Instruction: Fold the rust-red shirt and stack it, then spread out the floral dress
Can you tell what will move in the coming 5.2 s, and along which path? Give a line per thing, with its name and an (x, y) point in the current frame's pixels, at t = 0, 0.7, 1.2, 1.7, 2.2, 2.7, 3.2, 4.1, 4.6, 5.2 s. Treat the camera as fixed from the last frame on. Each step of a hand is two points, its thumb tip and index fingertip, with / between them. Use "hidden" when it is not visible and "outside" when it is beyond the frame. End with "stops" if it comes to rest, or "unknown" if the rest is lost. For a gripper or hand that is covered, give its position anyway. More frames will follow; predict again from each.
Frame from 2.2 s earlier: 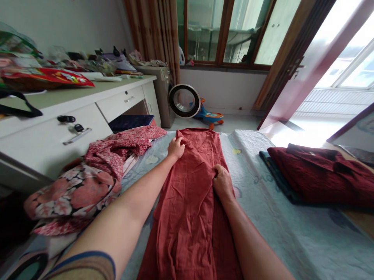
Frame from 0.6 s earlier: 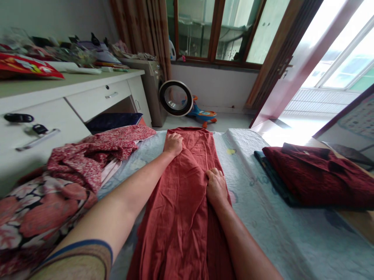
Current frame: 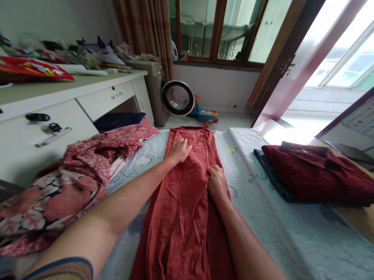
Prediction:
rust-red shirt: (188, 196) (190, 198) (190, 205) (193, 206) (194, 206) (194, 206) (196, 205) (193, 199) stops
left hand: (190, 146)/(187, 141) (191, 158)/(189, 149) (201, 180)/(195, 163) (201, 179)/(194, 163) (202, 181)/(196, 164) (201, 179)/(195, 163) (201, 179)/(195, 163) (193, 161)/(197, 154) (197, 160)/(196, 154) (188, 162)/(192, 161)

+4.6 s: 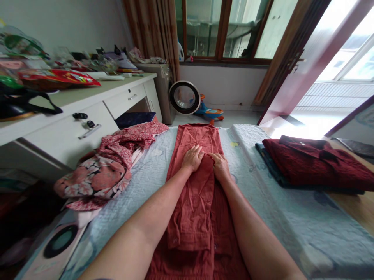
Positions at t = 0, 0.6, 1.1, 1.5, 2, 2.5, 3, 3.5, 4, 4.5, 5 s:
left hand: (202, 152)/(201, 147) (195, 153)/(198, 153) (204, 156)/(201, 149) (196, 153)/(201, 146) (199, 154)/(202, 153) (197, 153)/(200, 152) (204, 156)/(204, 152) (204, 157)/(204, 150) (202, 156)/(201, 151) (203, 176)/(201, 164) (201, 176)/(200, 165)
right hand: (212, 161)/(207, 156) (213, 161)/(210, 163) (213, 164)/(210, 165) (213, 162)/(208, 157) (212, 164)/(205, 155) (212, 164)/(206, 157) (216, 163)/(208, 160) (210, 164)/(205, 161) (215, 163)/(210, 162) (215, 163)/(211, 162) (209, 162)/(206, 155)

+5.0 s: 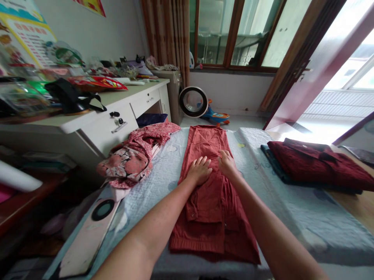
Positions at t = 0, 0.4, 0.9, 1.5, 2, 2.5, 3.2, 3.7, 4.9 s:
left hand: (211, 170)/(210, 161) (206, 166)/(207, 159) (207, 167)/(204, 158) (205, 165)/(203, 159) (204, 166)/(201, 158) (203, 167)/(199, 157) (202, 166)/(199, 158) (202, 169)/(205, 165) (205, 179)/(202, 168)
right hand: (218, 158)/(216, 152) (211, 168)/(210, 161) (211, 169)/(219, 161) (209, 167)/(208, 158) (207, 169)/(210, 160) (210, 168)/(215, 160) (204, 173)/(205, 162) (204, 172)/(208, 162) (210, 170)/(208, 160)

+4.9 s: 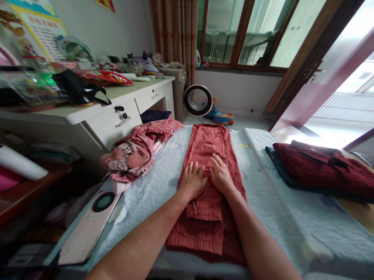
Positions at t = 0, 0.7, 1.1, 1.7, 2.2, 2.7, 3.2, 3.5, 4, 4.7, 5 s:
left hand: (206, 178)/(203, 166) (206, 179)/(202, 165) (206, 179)/(202, 165) (205, 178)/(202, 165) (205, 178)/(205, 168) (210, 194)/(208, 178) (210, 194)/(208, 178) (206, 191)/(207, 178) (202, 188)/(204, 178) stops
right hand: (212, 169)/(210, 158) (207, 172)/(214, 162) (210, 171)/(216, 162) (212, 178)/(208, 168) (212, 184)/(212, 173) (217, 186)/(214, 173) (215, 186)/(209, 173) (212, 190)/(208, 178) (213, 193)/(212, 180) (207, 192)/(201, 178) (208, 195)/(203, 181)

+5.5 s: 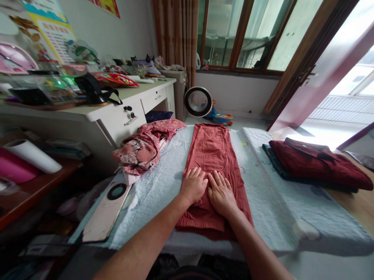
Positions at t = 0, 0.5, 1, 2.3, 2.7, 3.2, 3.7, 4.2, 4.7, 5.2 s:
left hand: (206, 181)/(206, 174) (204, 187)/(205, 175) (204, 188)/(205, 175) (203, 188)/(205, 175) (205, 187)/(205, 175) (211, 192)/(207, 177) (209, 195)/(207, 178) (205, 192)/(207, 178) stops

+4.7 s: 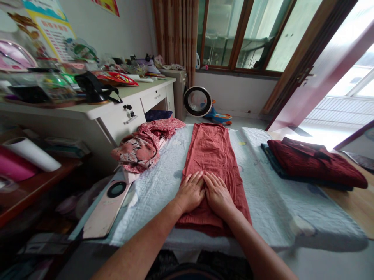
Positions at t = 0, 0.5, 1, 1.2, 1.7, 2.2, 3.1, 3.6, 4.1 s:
right hand: (208, 188)/(202, 176) (213, 187)/(206, 178) (209, 182)/(204, 180) (208, 185)/(204, 179) (210, 187)/(205, 178) (211, 183)/(207, 179) (207, 177)/(205, 172) (207, 178)/(206, 170) (207, 174)/(206, 171)

